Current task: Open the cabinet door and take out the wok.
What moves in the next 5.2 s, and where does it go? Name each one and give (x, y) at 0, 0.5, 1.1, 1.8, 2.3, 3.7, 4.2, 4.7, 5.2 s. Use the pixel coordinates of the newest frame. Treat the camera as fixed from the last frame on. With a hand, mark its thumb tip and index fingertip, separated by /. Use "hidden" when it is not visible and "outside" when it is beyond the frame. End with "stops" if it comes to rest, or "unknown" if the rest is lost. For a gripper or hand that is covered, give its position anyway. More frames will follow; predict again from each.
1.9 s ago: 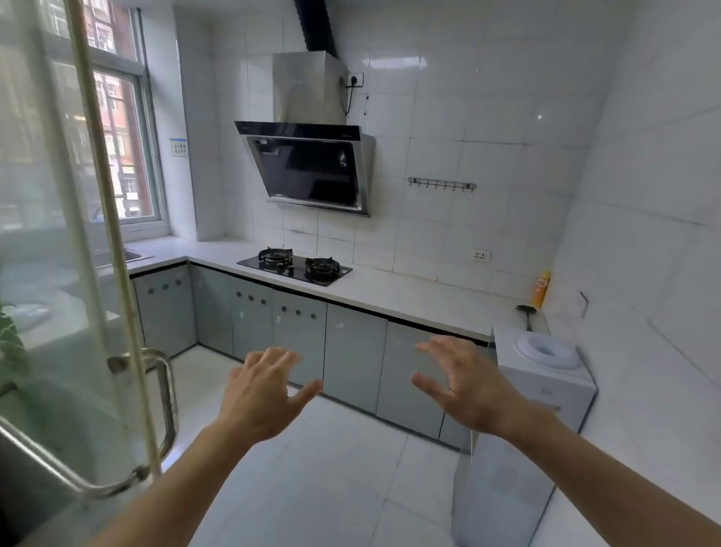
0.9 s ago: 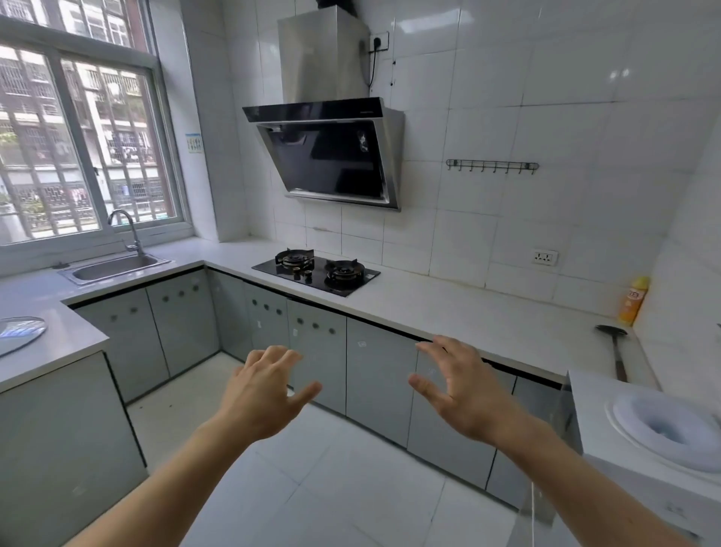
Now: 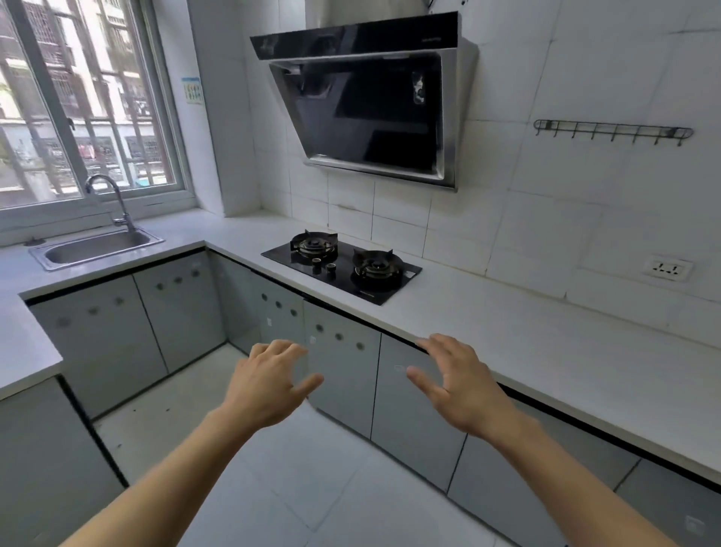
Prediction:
left hand: (323, 372)/(307, 345) (300, 305)/(287, 294) (256, 267)/(251, 260) (272, 239)/(271, 237) (281, 244)/(285, 240) (282, 268)/(289, 265) (290, 282)/(299, 276) (292, 285)/(300, 278) (293, 289)/(306, 281)
right hand: (410, 366)/(417, 335) (360, 287)/(364, 274) (294, 253)/(302, 246) (298, 239)/(307, 236) (298, 244)/(310, 242) (315, 285)/(309, 293) (320, 296)/(311, 300) (316, 299)/(308, 299) (294, 301)/(294, 309)

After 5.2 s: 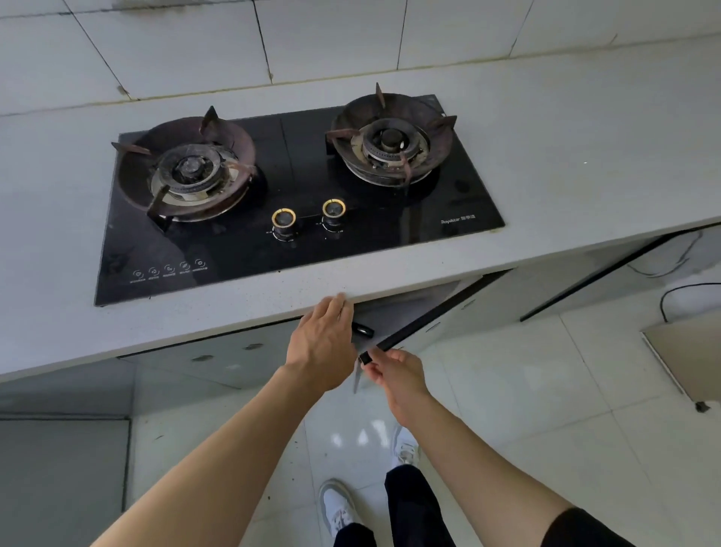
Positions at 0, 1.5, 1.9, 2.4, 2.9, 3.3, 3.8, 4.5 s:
grey cabinet door with black trim and round vents: (428, 327) (482, 386) (503, 374) (519, 369) (514, 357) stops
grey cabinet door with black trim and round vents: (237, 359) (237, 359) (237, 359) (237, 359) (237, 359) (237, 359) (237, 359) (260, 354)
left hand: (351, 336)/(350, 293) (437, 321)/(443, 286) (444, 326)/(447, 295) (450, 330)/(448, 300) (458, 337)/(452, 296) (386, 352)/(372, 313) (345, 335)/(325, 314) (335, 323)/(331, 308)
right hand: (367, 349)/(372, 357) (538, 426)/(530, 379) (551, 414)/(572, 375) (575, 398)/(599, 364) (546, 370)/(559, 348) (446, 356)/(456, 311) (363, 318)/(358, 285) (367, 309)/(352, 282)

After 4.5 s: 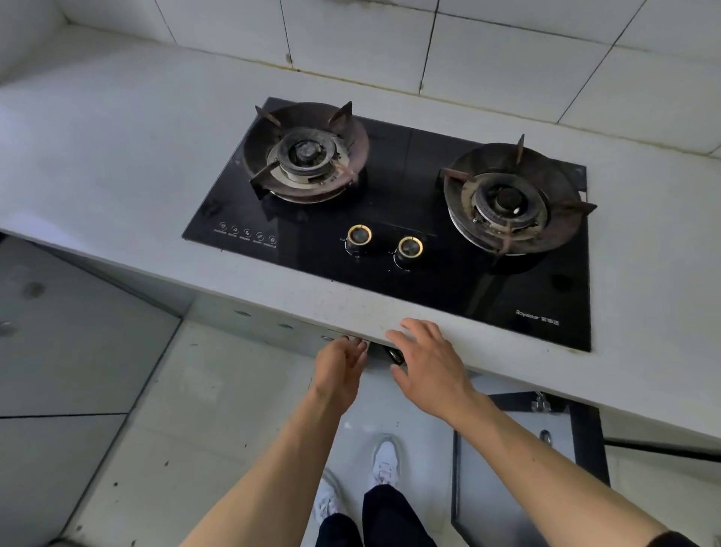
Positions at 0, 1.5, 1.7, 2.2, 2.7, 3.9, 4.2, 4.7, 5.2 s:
grey cabinet door with black trim and round vents: (291, 332) (243, 359) (227, 365) (206, 383) (184, 395) (237, 352) stops
left hand: (356, 356)/(360, 338) (288, 443)/(252, 393) (259, 463)/(224, 412) (152, 509)/(162, 455) (97, 496)/(105, 454) (151, 469)/(137, 435) (240, 469)/(234, 436) (330, 422)/(327, 394) (322, 368)/(325, 360)
right hand: (390, 362)/(389, 327) (303, 418)/(313, 373) (273, 440)/(287, 393) (229, 457)/(240, 411) (185, 459)/(198, 413) (246, 475)/(263, 427) (311, 472)/(327, 429) (375, 418)/(381, 390) (375, 375)/(376, 358)

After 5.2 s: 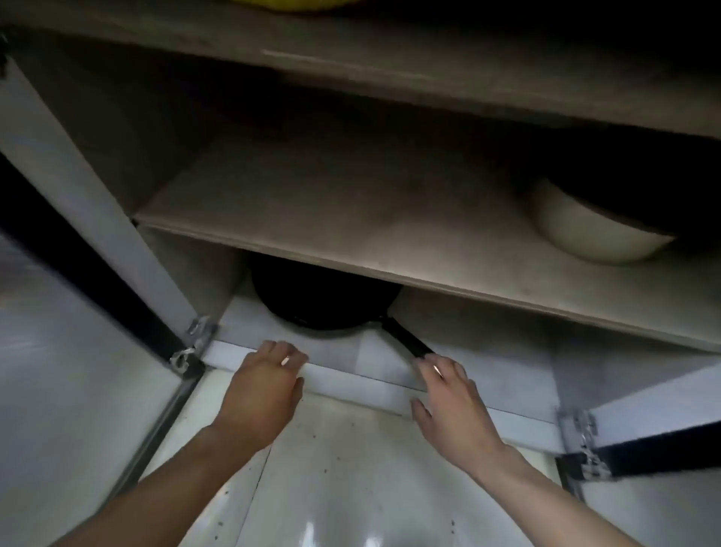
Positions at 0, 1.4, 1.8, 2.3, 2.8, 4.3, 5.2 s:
black wok with long handle: (324, 285) (331, 304) (335, 342) (338, 342) (340, 343) hidden hidden
left hand: (293, 390)/(300, 370) (284, 370)/(303, 356) (283, 417)/(311, 402) (289, 410)/(311, 401) (289, 407)/(315, 397) unknown
right hand: (416, 399)/(413, 360) (435, 390)/(407, 347) (465, 447)/(429, 393) (444, 423)/(421, 389) (465, 434)/(429, 390) unknown

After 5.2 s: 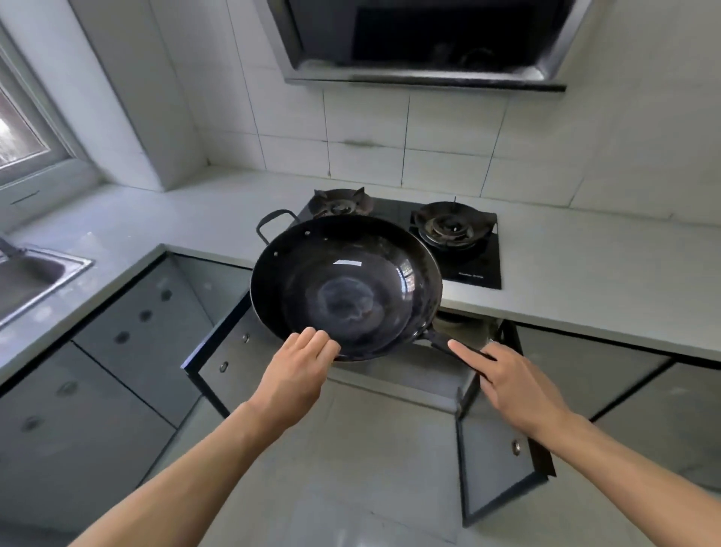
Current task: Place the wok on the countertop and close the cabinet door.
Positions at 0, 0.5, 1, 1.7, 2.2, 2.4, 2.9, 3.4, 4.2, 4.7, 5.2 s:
black wok with long handle: (346, 288) (472, 242) (538, 232) (576, 247) (576, 256) (574, 258) (572, 263) stops
left hand: (307, 369)/(324, 364) (443, 309)/(461, 307) (510, 277)/(535, 275) (526, 264)/(548, 263) (530, 270)/(549, 271) (528, 273)/(548, 273) (520, 277)/(541, 278) (517, 286)/(538, 284) (534, 294)/(536, 289) (529, 297)/(534, 286) (505, 315)/(506, 306)
right hand: (486, 374)/(453, 335) (632, 354)/(608, 307) (688, 334)/(665, 292) (683, 332)/(665, 294) (672, 339)/(659, 301) (669, 341)/(655, 303) (664, 348)/(650, 307) (655, 351)/(647, 313) (649, 350)/(648, 325) (643, 350)/(648, 329) (571, 373)/(567, 354)

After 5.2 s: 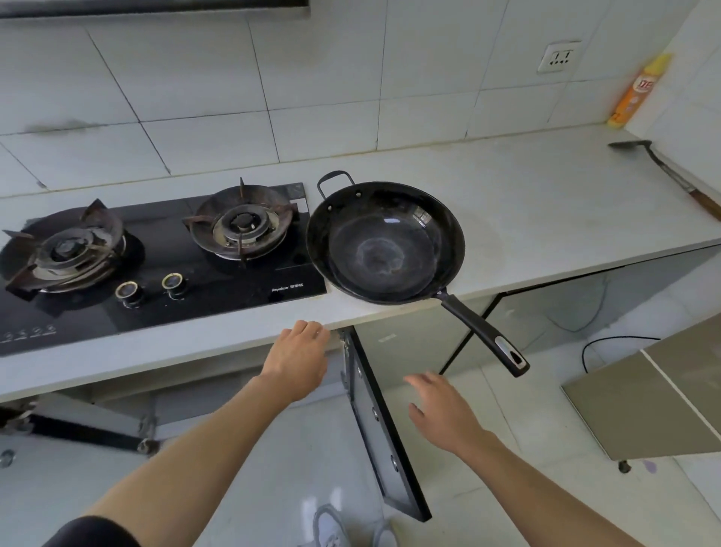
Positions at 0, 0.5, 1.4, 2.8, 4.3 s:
grey cabinet door with black trim and round vents: (383, 429) (385, 433) (348, 423) (271, 372) (260, 359)
left hand: (325, 355)/(325, 338) (303, 387)/(300, 367) (251, 358)/(261, 335) (233, 365)/(255, 337) (236, 366)/(254, 333)
right hand: (412, 398)/(404, 371) (396, 429)/(397, 435) (388, 434)/(375, 406) (266, 392)/(279, 367) (265, 372)/(268, 342)

